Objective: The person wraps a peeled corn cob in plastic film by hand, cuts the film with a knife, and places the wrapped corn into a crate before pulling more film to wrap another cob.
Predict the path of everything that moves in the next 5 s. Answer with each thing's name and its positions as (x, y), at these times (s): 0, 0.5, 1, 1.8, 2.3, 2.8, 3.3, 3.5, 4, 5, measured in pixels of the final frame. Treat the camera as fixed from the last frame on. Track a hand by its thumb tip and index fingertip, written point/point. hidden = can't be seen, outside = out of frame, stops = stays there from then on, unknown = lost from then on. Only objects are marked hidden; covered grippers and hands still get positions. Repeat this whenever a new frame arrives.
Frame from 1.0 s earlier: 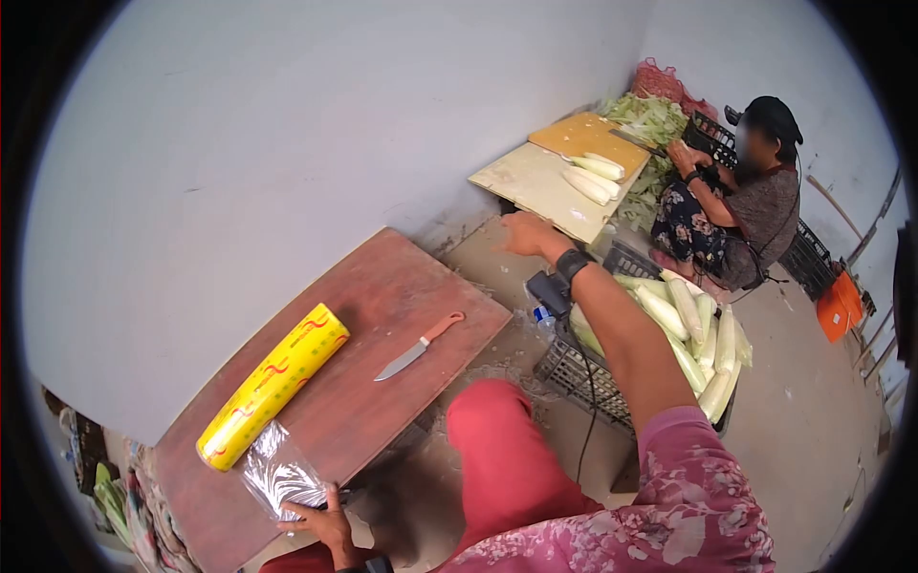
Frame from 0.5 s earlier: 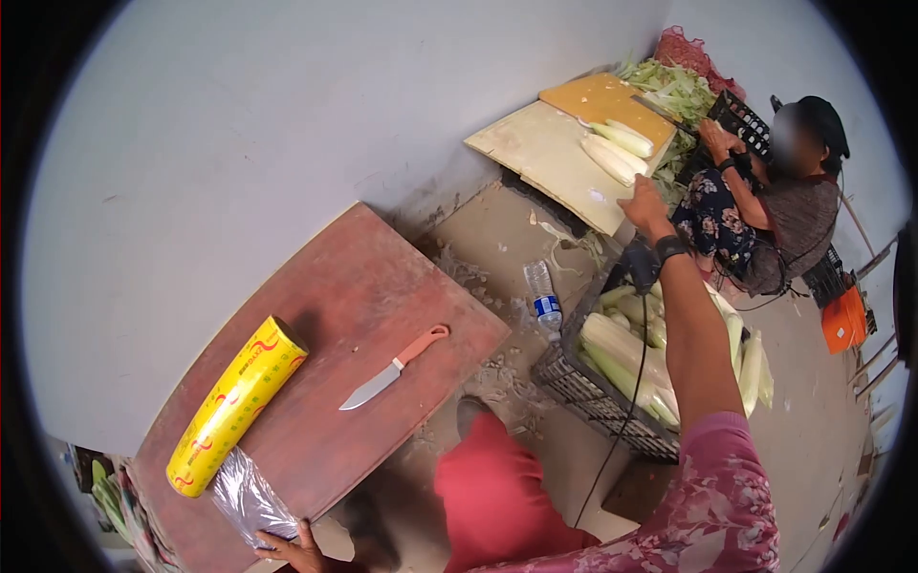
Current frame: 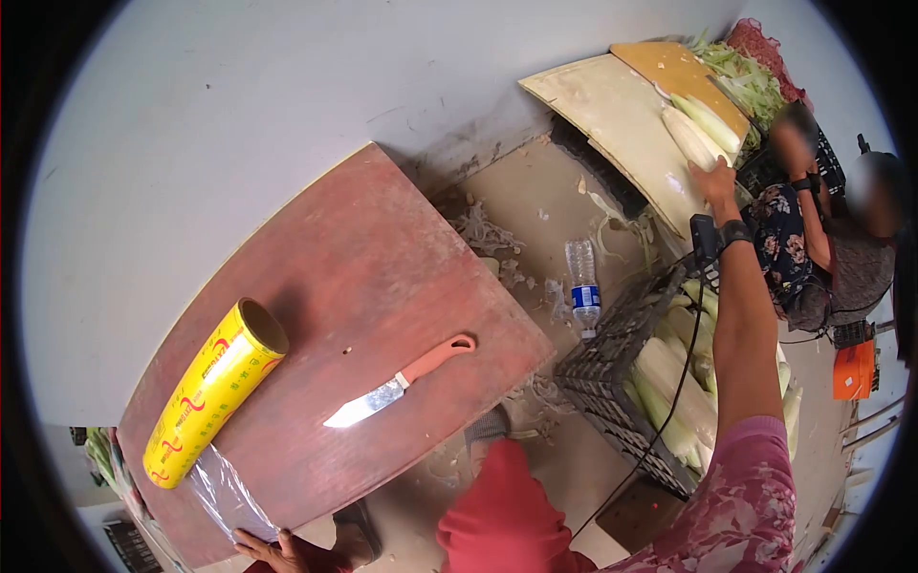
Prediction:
peeled white corn cob: (688, 140) (685, 150) (526, 220) (222, 519) (228, 534) (231, 538) (231, 540) (230, 539) (230, 535) (233, 532)
left hand: (275, 528)/(232, 528) (286, 529)/(234, 530) (295, 521)/(239, 528) (289, 527)/(236, 526) (282, 545)/(243, 539) (243, 537)/(243, 542) (238, 539)/(237, 543) (230, 543)/(227, 546) (224, 539)/(220, 541) (223, 540)/(218, 528)
right hand: (687, 162)/(720, 158) (686, 156)/(690, 165) (588, 248)/(569, 243) (244, 534)/(235, 508) (252, 533)/(222, 520) stops

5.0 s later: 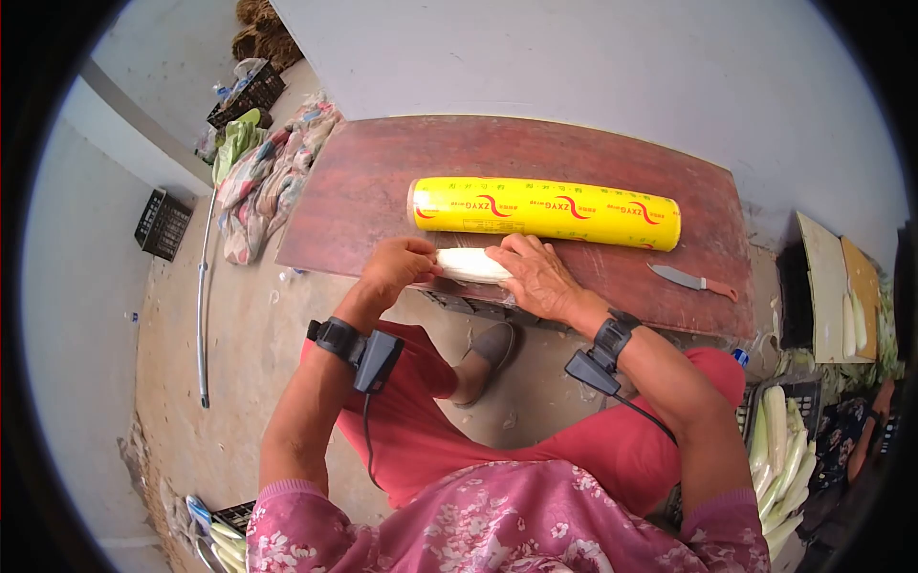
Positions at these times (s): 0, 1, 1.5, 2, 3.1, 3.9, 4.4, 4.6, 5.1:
left hand: (436, 263)/(437, 252) (444, 275)/(447, 253) (444, 275)/(448, 253) (444, 272)/(448, 251) (439, 250)/(432, 249) (442, 248)/(434, 247) (442, 244)/(434, 244) (439, 236)/(431, 237) (432, 248)/(432, 233)
right hand: (507, 283)/(489, 252) (513, 307)/(493, 296) (505, 307)/(502, 304) (510, 269)/(515, 267) (515, 240)/(523, 241) (532, 246)/(537, 246) (499, 285)/(486, 251) (503, 279)/(486, 239) (505, 269)/(488, 240)

